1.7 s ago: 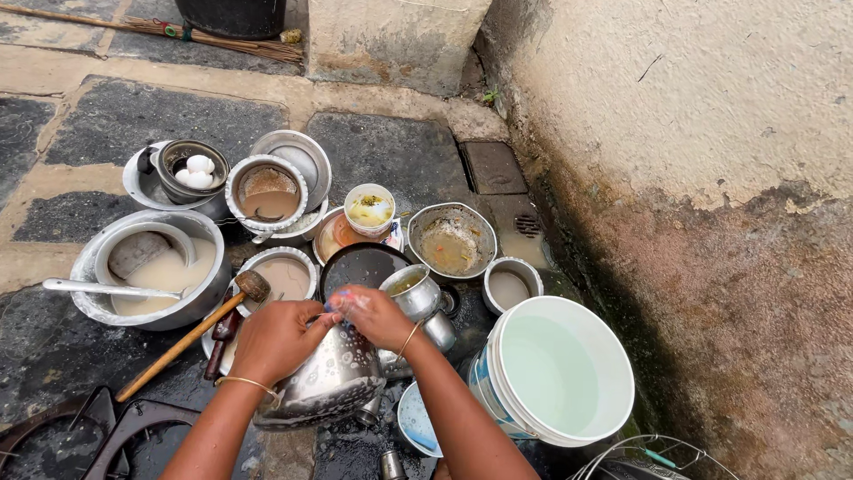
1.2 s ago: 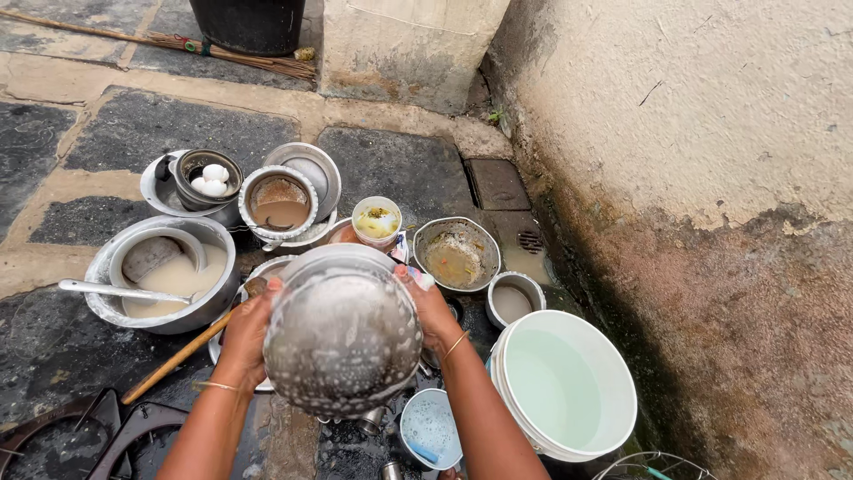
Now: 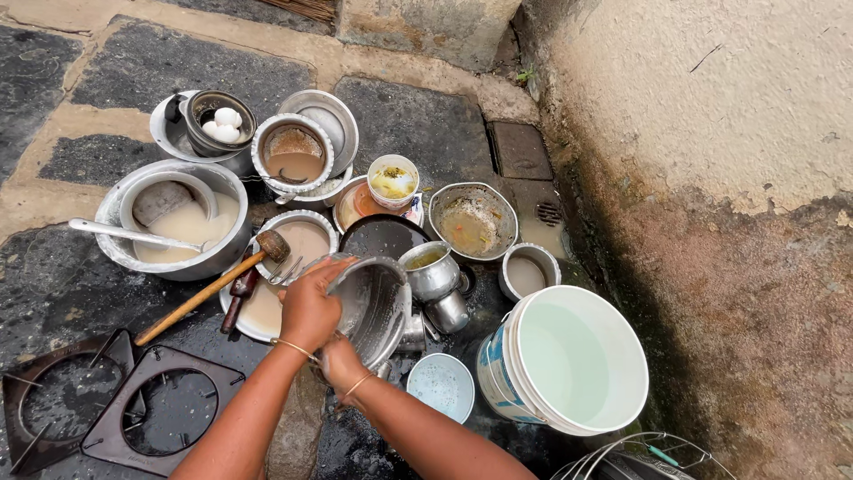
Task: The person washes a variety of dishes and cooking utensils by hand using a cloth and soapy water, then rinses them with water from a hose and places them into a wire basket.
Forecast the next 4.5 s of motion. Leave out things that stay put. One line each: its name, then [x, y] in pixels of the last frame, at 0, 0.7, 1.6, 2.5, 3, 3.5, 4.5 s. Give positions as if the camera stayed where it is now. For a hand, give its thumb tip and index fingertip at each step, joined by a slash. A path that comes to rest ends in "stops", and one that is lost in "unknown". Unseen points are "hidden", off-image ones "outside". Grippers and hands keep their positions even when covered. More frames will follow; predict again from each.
aluminium cooking pot: [363, 313] [343, 283] [391, 320] [393, 316] [391, 337] [201, 326] [116, 330]
pink and blue scrubbing cloth: hidden [344, 338] [354, 335] [373, 366] [373, 340] [372, 316] [438, 382]
large oval metal plate: [260, 309] [260, 309] [260, 309] [260, 309] [260, 309] [260, 309] [287, 293]
left hand: [328, 298]/[353, 258] [298, 278]/[319, 224] [345, 317]/[367, 270] [350, 317]/[364, 271] [358, 330]/[370, 288] [165, 360]/[132, 346] [283, 332]/[291, 343]
right hand: [313, 342]/[321, 316] [344, 346]/[329, 337] [359, 358]/[356, 334] [367, 358]/[369, 344] [373, 316]/[381, 301] [382, 313]/[374, 316] [424, 401]/[451, 370]

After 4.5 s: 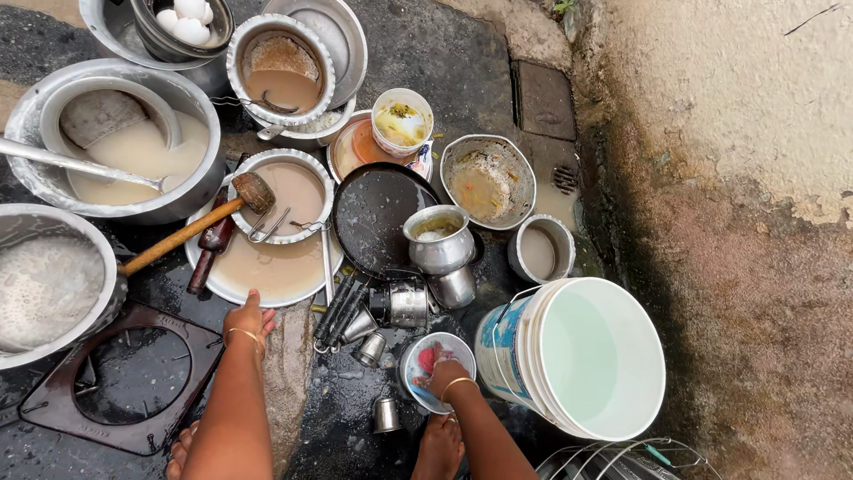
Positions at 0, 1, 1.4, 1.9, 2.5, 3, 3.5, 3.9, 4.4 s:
pink and blue scrubbing cloth: [428, 360] [398, 361] [418, 339] [322, 315] [414, 233] [445, 248] [328, 319] [533, 239] [460, 256]
large oval metal plate: [267, 264] [271, 292] [284, 437] [461, 474] [524, 469] outside [493, 475] [538, 449] outside
left hand: [253, 288]/[262, 299] [228, 300]/[233, 315] [230, 268]/[226, 282] [301, 339]/[307, 287] [321, 310]/[306, 250] [276, 274]/[281, 223] [158, 238]/[56, 217] [342, 285]/[358, 287] [303, 290]/[323, 292]
right hand: [412, 379]/[442, 347] [384, 388]/[393, 356] [412, 334]/[415, 327] [332, 342]/[302, 283] [384, 248]/[396, 209] [423, 257]/[460, 220] [343, 315]/[294, 299] [492, 241]/[493, 224] [470, 240]/[489, 200]

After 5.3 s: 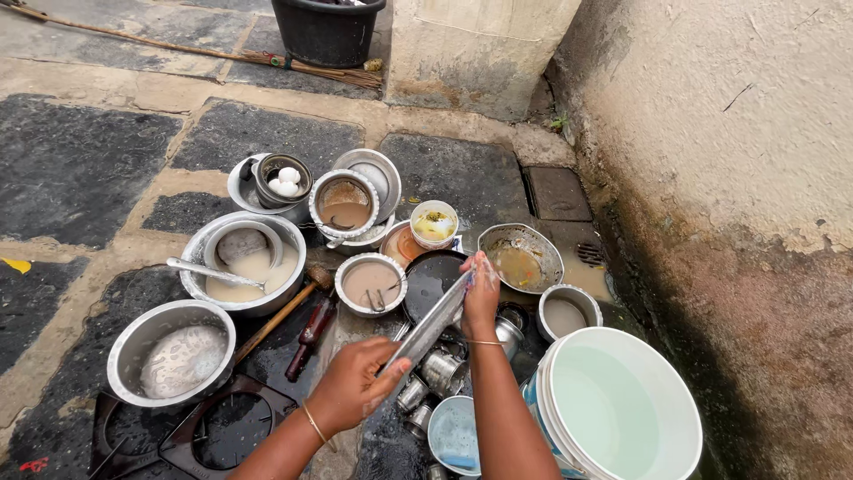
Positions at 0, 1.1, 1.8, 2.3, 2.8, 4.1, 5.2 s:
pink and blue scrubbing cloth: hidden [354, 326] [421, 272] [361, 361] [451, 394] [401, 340] [479, 294]
large oval metal plate: [429, 327] [346, 268] [379, 339] [327, 269] [143, 365] [187, 361] [187, 361]
dark wooden rolling pin: [313, 331] [313, 331] [313, 331] [313, 331] [313, 331] [359, 345] [434, 349]
left hand: [402, 365]/[392, 370] [305, 293]/[320, 281] [354, 325]/[370, 324] [344, 325]/[339, 286] [238, 346]/[232, 315] [384, 377]/[383, 393] [408, 383]/[412, 395]
right hand: [481, 252]/[465, 262] [361, 310]/[364, 276] [422, 261]/[420, 256] [355, 326]/[343, 339] [443, 393]/[451, 398] [391, 341]/[388, 343] [489, 282]/[475, 284]

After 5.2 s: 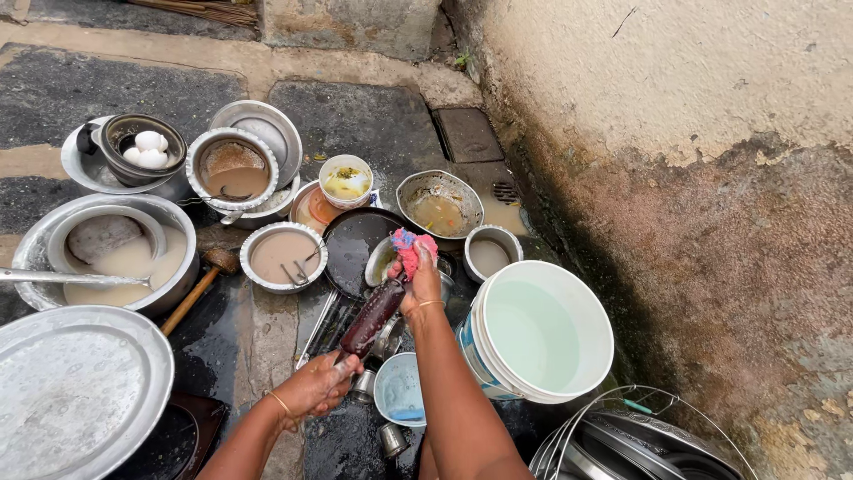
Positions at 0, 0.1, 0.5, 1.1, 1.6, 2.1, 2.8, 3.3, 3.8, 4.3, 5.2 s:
pink and blue scrubbing cloth: [411, 251] [391, 256] [325, 299] [324, 340] [341, 335] [400, 391] [407, 375] [404, 378] [379, 245] [380, 289] [335, 297]
dark wooden rolling pin: [373, 317] [356, 291] [336, 248] [299, 294] [328, 265] [347, 256] stops
long-handled wooden masher: [192, 297] [192, 297] [192, 297] [192, 297] [189, 286] [217, 312] [256, 316] [257, 308] [339, 349] [353, 337] [333, 339]
left hand: [351, 356]/[357, 366] [332, 323]/[353, 347] [302, 338]/[291, 325] [294, 314]/[286, 320] [205, 326]/[164, 309] [220, 344]/[195, 341] [261, 308]/[270, 313] [278, 302]/[282, 298] [355, 318]/[363, 324] [374, 313]/[371, 316] [340, 311]/[348, 314]
right hand: [418, 237]/[405, 242] [391, 254]/[374, 250] [311, 301]/[310, 293] [321, 341]/[317, 346] [343, 333]/[351, 317] [404, 396]/[404, 379] [380, 415]/[392, 411] [393, 361]/[396, 358] [381, 241]/[386, 231] [414, 257]/[393, 249] [345, 272]/[339, 274]

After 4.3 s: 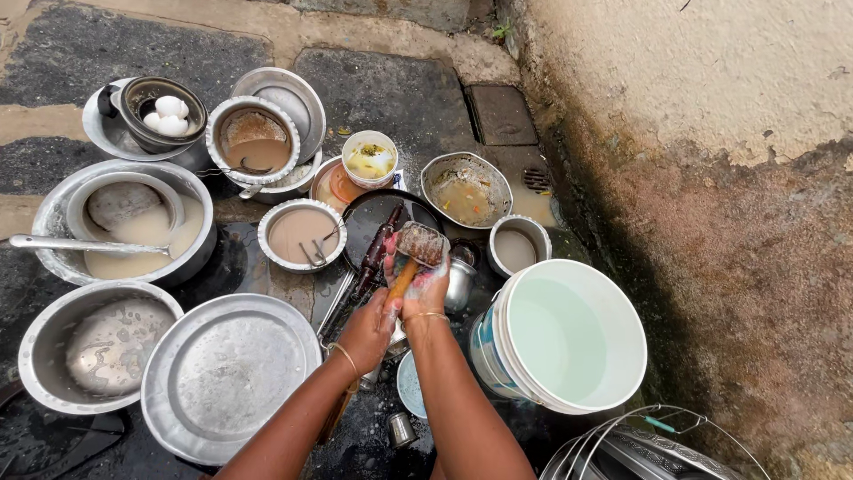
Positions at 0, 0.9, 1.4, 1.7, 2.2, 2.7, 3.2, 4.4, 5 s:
pink and blue scrubbing cloth: [407, 273] [359, 275] [399, 254] [422, 249] [405, 262] [372, 263] [452, 238] [433, 359] [484, 412]
long-handled wooden masher: [377, 327] [356, 327] [349, 317] [361, 335] [370, 318] [356, 317] [411, 285] [314, 239] [318, 326]
small light blue soap bowl: [413, 384] [413, 384] [413, 384] [413, 384] [413, 384] [413, 384] [413, 384] [426, 366] [495, 418]
left hand: [399, 299]/[395, 301] [364, 295]/[372, 297] [365, 302]/[355, 335] [377, 309]/[374, 341] [382, 289]/[384, 315] [373, 313]/[374, 289] [387, 331]/[384, 340] [289, 254]/[252, 276] [302, 345]/[276, 332]
right hand: [445, 243]/[423, 233] [370, 251]/[364, 253] [375, 262]/[380, 257] [430, 231]/[420, 231] [431, 229]/[409, 223] [387, 243]/[377, 250] [464, 216]/[459, 227] [374, 359]/[401, 361] [395, 315]/[395, 332]

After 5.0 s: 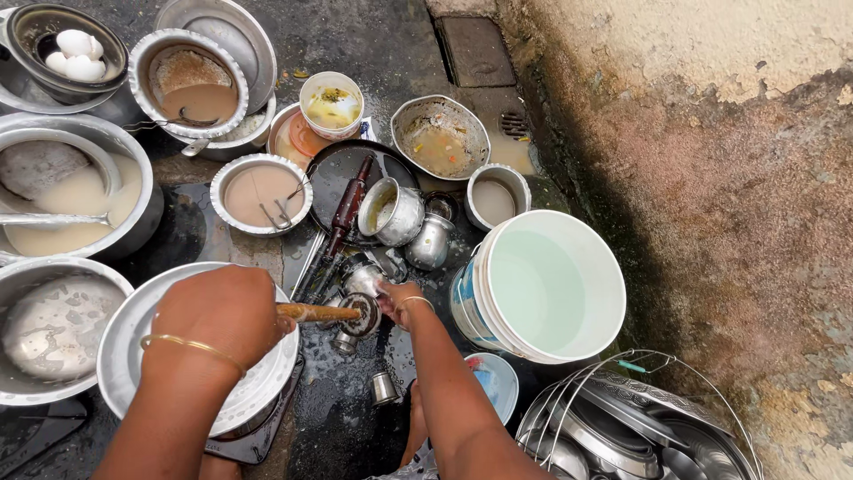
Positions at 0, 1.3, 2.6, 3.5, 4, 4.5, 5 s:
long-handled wooden masher: [300, 312] [412, 262] [409, 246] [355, 237] [260, 210] [287, 219] [281, 198]
steel mug: [365, 280] [296, 269] [296, 269] hidden hidden hidden hidden
left hand: [283, 329]/[251, 317] [433, 272]/[417, 259] [443, 244]/[453, 233] [377, 254]/[364, 247] [305, 213]/[312, 234] [328, 241]/[320, 266] [327, 233]/[328, 267]
right hand: [380, 279]/[380, 296] [558, 257]/[553, 255] [503, 188]/[486, 181] [557, 241]/[560, 236] [335, 252]/[337, 232] [335, 243]/[324, 254] [345, 247]/[334, 261]

